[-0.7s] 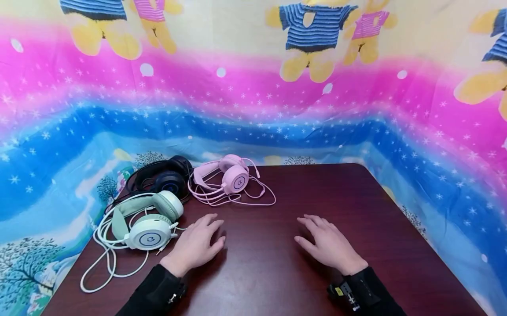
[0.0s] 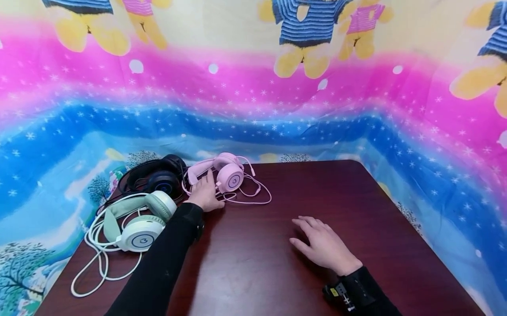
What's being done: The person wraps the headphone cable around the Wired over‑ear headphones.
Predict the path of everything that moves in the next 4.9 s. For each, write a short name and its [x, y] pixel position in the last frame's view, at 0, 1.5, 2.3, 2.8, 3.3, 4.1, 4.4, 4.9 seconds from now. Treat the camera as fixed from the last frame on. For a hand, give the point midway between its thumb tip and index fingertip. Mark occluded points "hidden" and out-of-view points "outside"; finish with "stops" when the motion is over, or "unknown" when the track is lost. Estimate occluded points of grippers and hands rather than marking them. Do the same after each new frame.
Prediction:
pink wired over-ear headphones: [219, 174] [242, 224] [243, 227] [244, 226] [241, 222] [232, 203] [234, 203] [243, 203]
left hand: [218, 189] [241, 257] [207, 232] [210, 224] [206, 208] [188, 200] [188, 200] [196, 199]
right hand: [293, 231] [304, 227] [298, 247] [308, 251] [307, 237] [301, 228] [292, 222] [267, 240]

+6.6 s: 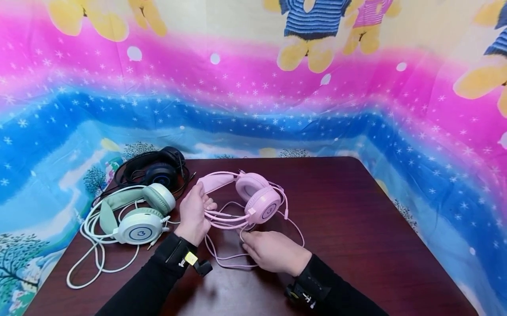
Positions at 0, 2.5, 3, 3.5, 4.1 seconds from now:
pink wired over-ear headphones: [243, 199] [254, 204] [260, 205] [255, 204] [249, 194]
left hand: [201, 189] [218, 186] [220, 189] [205, 186] [200, 181]

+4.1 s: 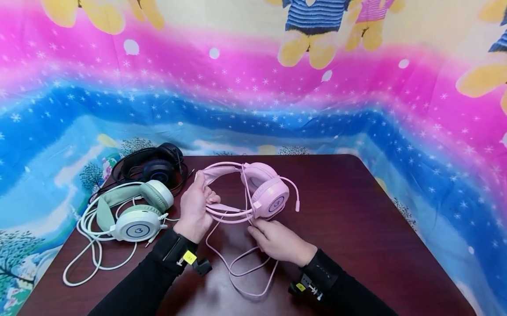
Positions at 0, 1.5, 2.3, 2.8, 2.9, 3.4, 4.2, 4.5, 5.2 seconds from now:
pink wired over-ear headphones: [249, 192] [235, 197] [249, 213] [250, 217] [251, 217] [252, 226] [252, 200] [249, 196] [238, 186]
left hand: [199, 178] [192, 178] [218, 187] [223, 188] [222, 189] [219, 195] [206, 182] [202, 180] [193, 174]
right hand: [250, 232] [287, 191] [268, 181] [265, 184] [266, 182] [268, 193] [270, 220] unknown

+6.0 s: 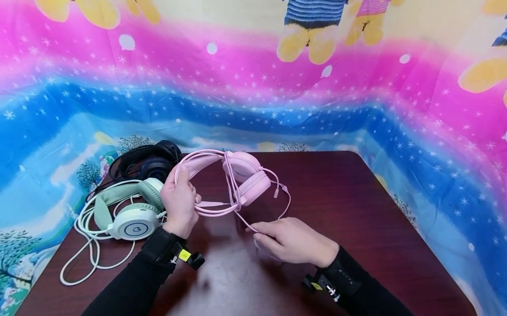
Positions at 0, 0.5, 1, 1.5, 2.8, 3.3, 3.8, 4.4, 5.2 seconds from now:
pink wired over-ear headphones: [228, 182] [222, 185] [230, 198] [235, 216] [251, 222] [251, 210] [249, 199] [241, 196] [237, 195]
left hand: [188, 165] [180, 164] [195, 174] [208, 187] [215, 193] [209, 186] [203, 181] [196, 181] [198, 174]
right hand: [252, 236] [284, 228] [296, 198] [295, 176] [271, 196] [264, 225] [251, 221] [241, 239] [258, 239]

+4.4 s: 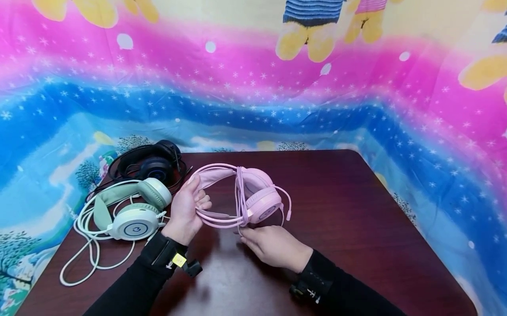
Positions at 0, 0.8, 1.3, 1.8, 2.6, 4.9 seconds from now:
pink wired over-ear headphones: [241, 196] [237, 194] [217, 188] [225, 198] [249, 221] [250, 207]
left hand: [196, 180] [197, 173] [176, 168] [190, 174] [218, 192] [206, 184]
right hand: [240, 239] [257, 238] [270, 237] [287, 211] [279, 180] [250, 229]

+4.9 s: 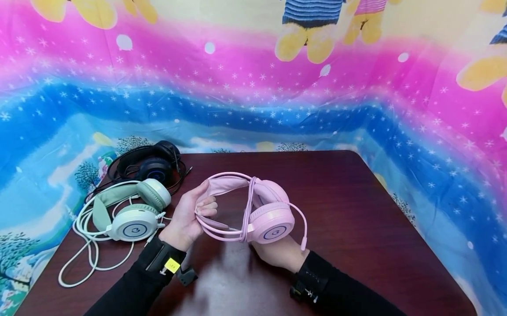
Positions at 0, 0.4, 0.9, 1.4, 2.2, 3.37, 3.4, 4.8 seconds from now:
pink wired over-ear headphones: [250, 208] [247, 205] [243, 202] [239, 204] [245, 203] [250, 211] [249, 211] [257, 210]
left hand: [206, 185] [203, 185] [199, 185] [200, 185] [205, 190] [220, 200] [220, 201] [224, 210]
right hand: [250, 230] [243, 241] [241, 247] [240, 246] [246, 220] [254, 227] [254, 226] [266, 223]

